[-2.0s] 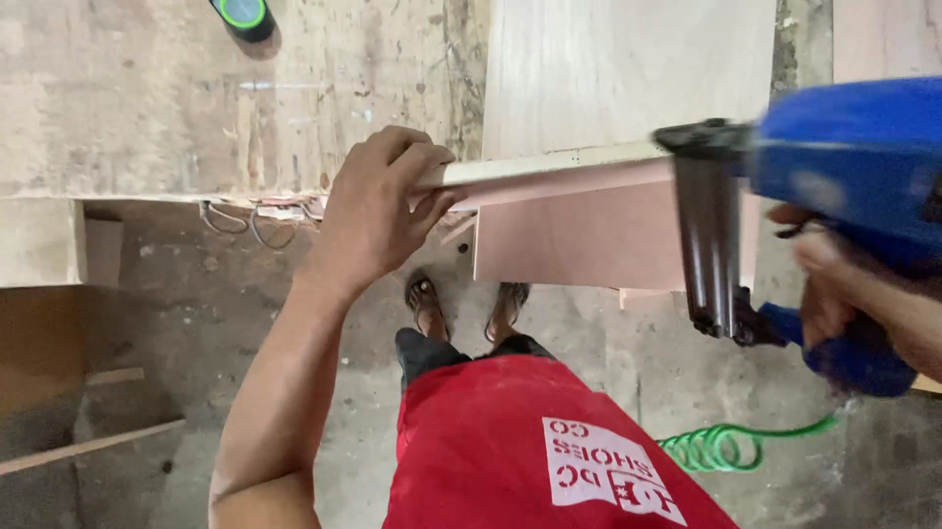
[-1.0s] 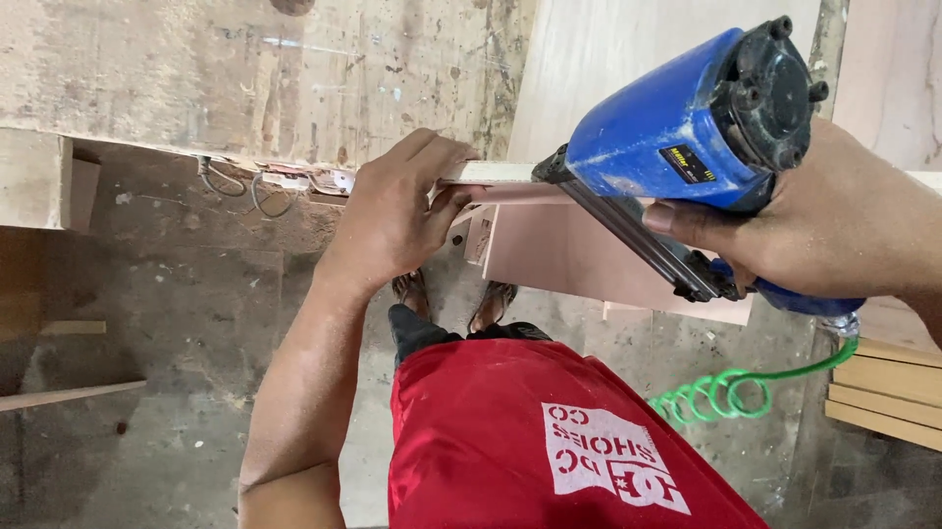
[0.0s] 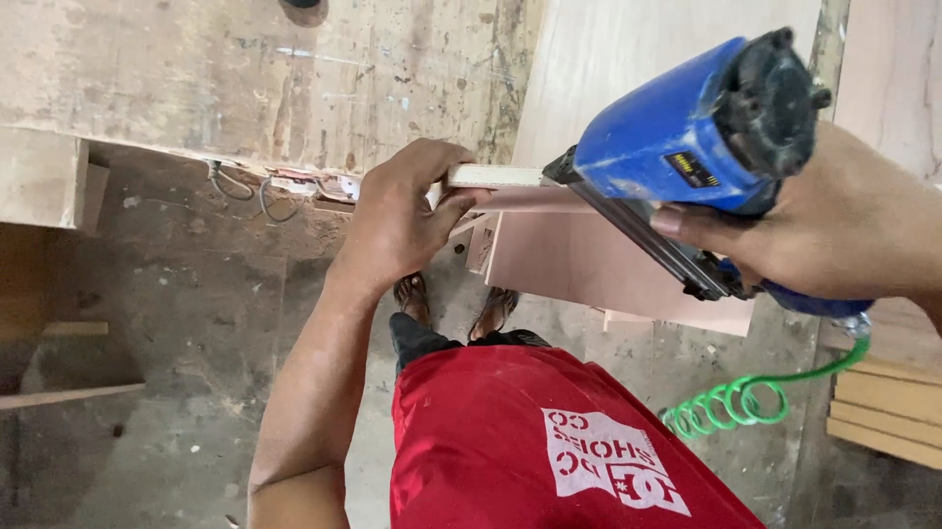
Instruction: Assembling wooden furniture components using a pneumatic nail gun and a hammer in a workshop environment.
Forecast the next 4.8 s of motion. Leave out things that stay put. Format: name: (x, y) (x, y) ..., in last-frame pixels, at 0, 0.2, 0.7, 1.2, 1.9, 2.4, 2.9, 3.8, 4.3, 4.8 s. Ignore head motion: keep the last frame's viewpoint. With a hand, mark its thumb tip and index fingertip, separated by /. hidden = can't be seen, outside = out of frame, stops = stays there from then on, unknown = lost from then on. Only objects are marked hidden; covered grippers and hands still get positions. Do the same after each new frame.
blue pneumatic nail gun: (695, 159) (672, 145) (603, 146) (608, 151) (804, 176) (798, 184) (803, 189) (908, 199) (900, 201) (896, 210)
long narrow plywood board: (559, 194) (539, 193) (506, 201) (504, 199) (655, 198) (658, 200) (664, 203) (729, 204) stops
left hand: (475, 193)/(472, 164) (460, 196)/(455, 182) (454, 200)/(448, 174) (455, 201)/(450, 173) (487, 196)/(482, 156) (492, 194)/(484, 163) (492, 191)/(485, 165) (476, 190)/(477, 171) stops
right hand: (659, 223)/(700, 237) (639, 217)/(645, 207) (578, 212)/(611, 219) (590, 210)/(602, 212) (762, 236)/(771, 232) (760, 241)/(785, 252) (768, 244)/(771, 234) (860, 252)/(867, 255) (858, 252)/(845, 235) (861, 260)/(851, 245)

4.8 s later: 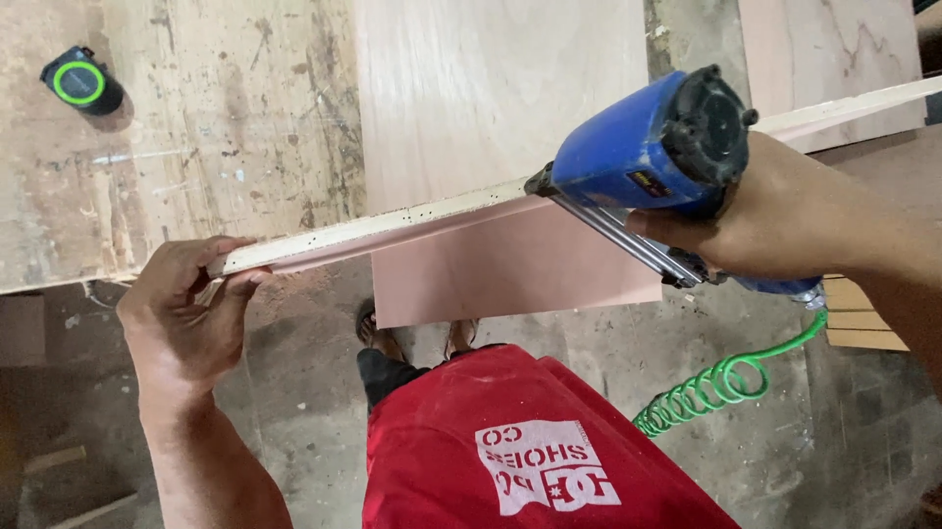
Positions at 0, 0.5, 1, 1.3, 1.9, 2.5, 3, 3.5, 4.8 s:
blue pneumatic nail gun: (651, 170) (769, 131) (739, 136) (735, 134) (870, 112) (829, 95) (832, 94) (932, 66) (925, 83)
long narrow plywood board: (527, 201) (602, 178) (586, 175) (583, 176) (610, 174) (635, 165) (641, 164) (668, 156) (653, 162)
left hand: (257, 266)/(247, 253) (325, 259)/(299, 223) (419, 225)/(395, 206) (414, 221)/(395, 208) (458, 222)/(445, 199) (608, 161)/(595, 167) (613, 163)/(600, 164) (622, 162)/(609, 167) (624, 165)/(609, 168)
right hand: (633, 230)/(631, 214) (739, 196)/(765, 205) (719, 200)/(729, 197) (721, 201)/(717, 190) (835, 178)/(890, 208) (821, 155)/(804, 137) (822, 156)/(804, 138) (899, 136)/(893, 113) (919, 140)/(910, 132)

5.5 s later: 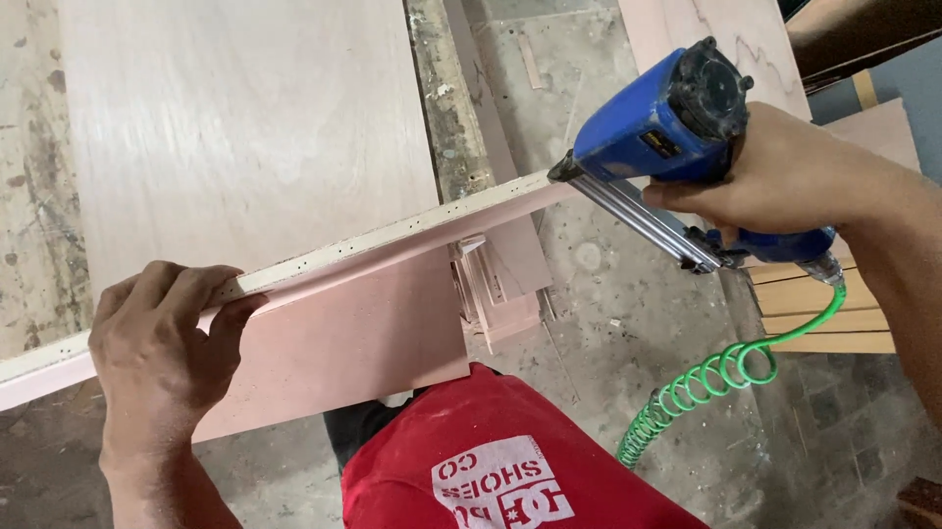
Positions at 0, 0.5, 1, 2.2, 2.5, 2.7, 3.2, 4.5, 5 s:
blue pneumatic nail gun: (662, 138) (659, 141) (776, 94) (753, 110) (814, 86) (804, 94) (797, 100) hidden (572, 426)
long narrow plywood board: (339, 264) (334, 266) (350, 257) (329, 263) (329, 261) (330, 262) (328, 263) (304, 282) (123, 364)
left hand: (260, 291)/(235, 289) (262, 293)/(232, 287) (253, 294)/(230, 287) (242, 291)/(214, 282) (239, 290)/(214, 282) (238, 291)/(215, 278) (238, 291)/(211, 279) (10, 393)/outside outside
right hand: (653, 205)/(670, 197) (656, 204)/(667, 191) (737, 157)/(806, 200) (732, 170)/(773, 191) (773, 143)/(843, 189) (768, 155)/(828, 192) (762, 162)/(811, 187) unknown

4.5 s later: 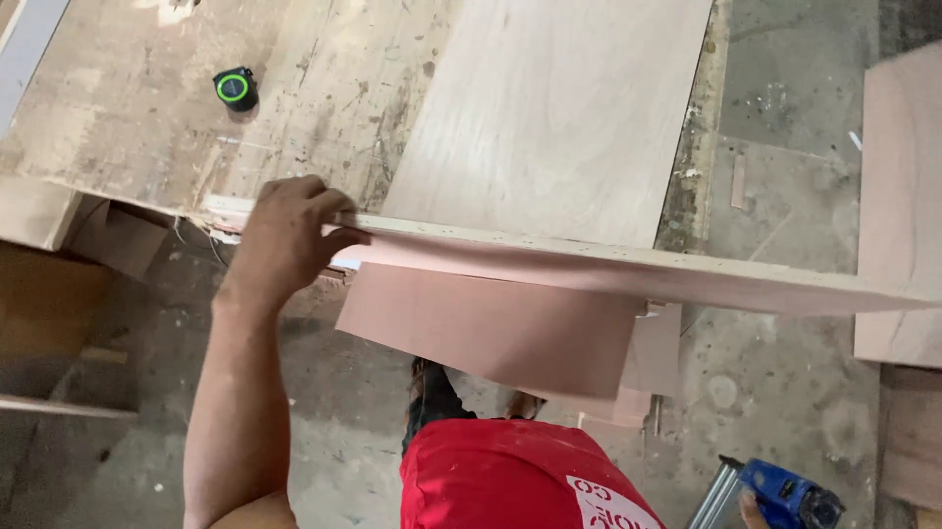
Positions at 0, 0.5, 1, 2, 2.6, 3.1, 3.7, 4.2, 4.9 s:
blue pneumatic nail gun: hidden outside outside outside outside outside (648, 515) (674, 505) (659, 474)
long narrow plywood board: (567, 264) (481, 258) (497, 269) (378, 230) (451, 215) (475, 188) (533, 124) (552, 109) (560, 104)
wide plywood sheet: (559, 88) (559, 88) (559, 88) (559, 88) (559, 88) (599, 209) (614, 143) (644, 93) (631, 111)
left hand: (367, 243)/(352, 220) (241, 231)/(236, 211) (232, 228)/(256, 219) (271, 402)/(241, 374) (378, 366)/(379, 301) (406, 361)/(411, 316) (473, 315)/(479, 269) (474, 276)/(489, 224) (468, 273)/(484, 229)

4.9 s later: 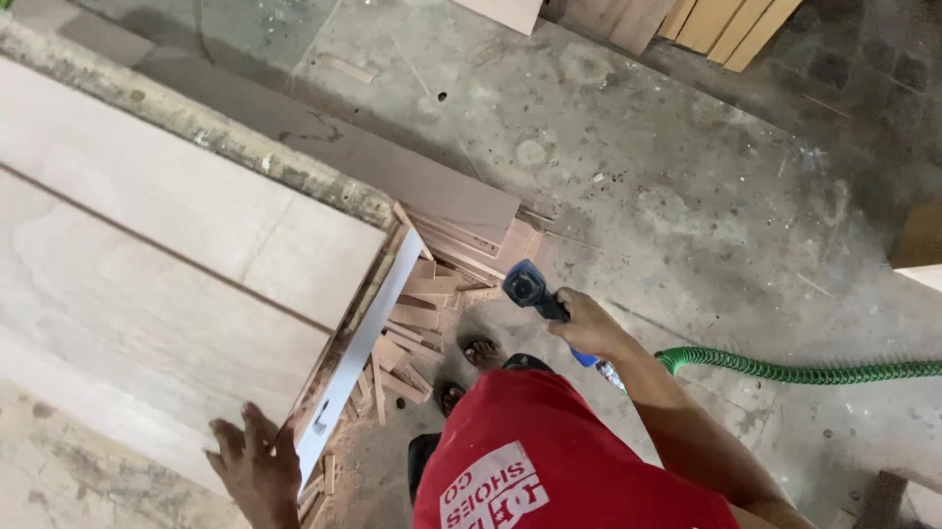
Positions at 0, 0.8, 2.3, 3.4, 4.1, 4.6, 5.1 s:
blue pneumatic nail gun: (536, 294) (422, 303) (257, 225) hidden hidden hidden hidden
long narrow plywood board: (118, 294) (121, 346) (121, 346) (121, 346) hidden hidden hidden
left hand: (297, 427)/(250, 403) outside outside outside outside outside outside
right hand: (546, 324)/(553, 317) (443, 334)/(448, 312) (298, 257)/(296, 232) outside outside unknown

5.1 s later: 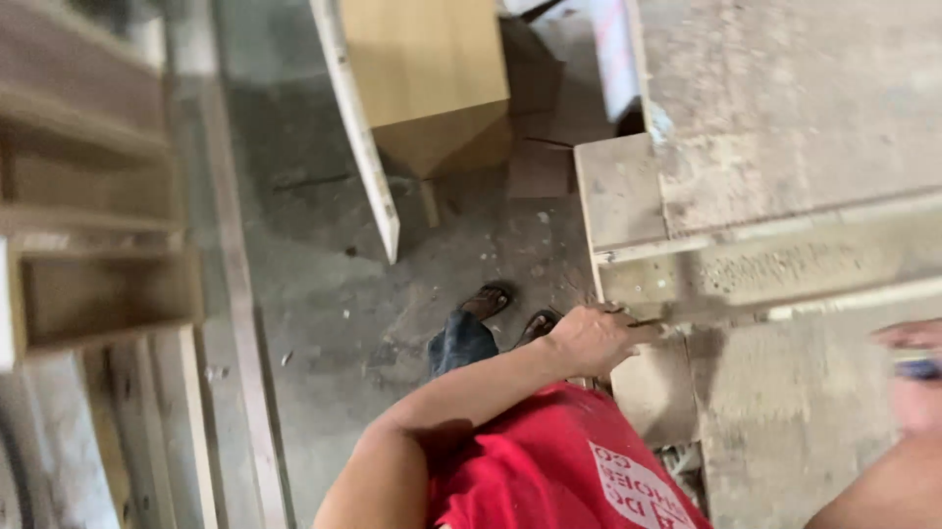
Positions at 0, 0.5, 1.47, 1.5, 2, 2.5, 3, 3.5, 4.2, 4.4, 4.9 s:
claw hammer with yellow handle: (920, 367) outside outside outside (730, 525) (679, 463) (674, 474) (673, 467) (682, 466) (691, 468) (702, 472)
left hand: (633, 351)/(664, 326) (587, 323)/(632, 325) (606, 316)/(663, 319) (606, 316)/(663, 320) (604, 310)/(664, 329) (617, 348)/(654, 324) (617, 339)/(649, 324) (618, 333)/(650, 324) (617, 344)/(649, 327) (617, 352)/(653, 327) (616, 356)/(656, 330)
right hand: (890, 365)/(862, 345) (753, 520)/outside outside outside (696, 491)/(681, 496) (660, 443)/(659, 453) (651, 454)/(653, 459) (647, 451)/(651, 457) (638, 443)/(642, 455) (641, 446)/(644, 459) (656, 459)/(655, 471)

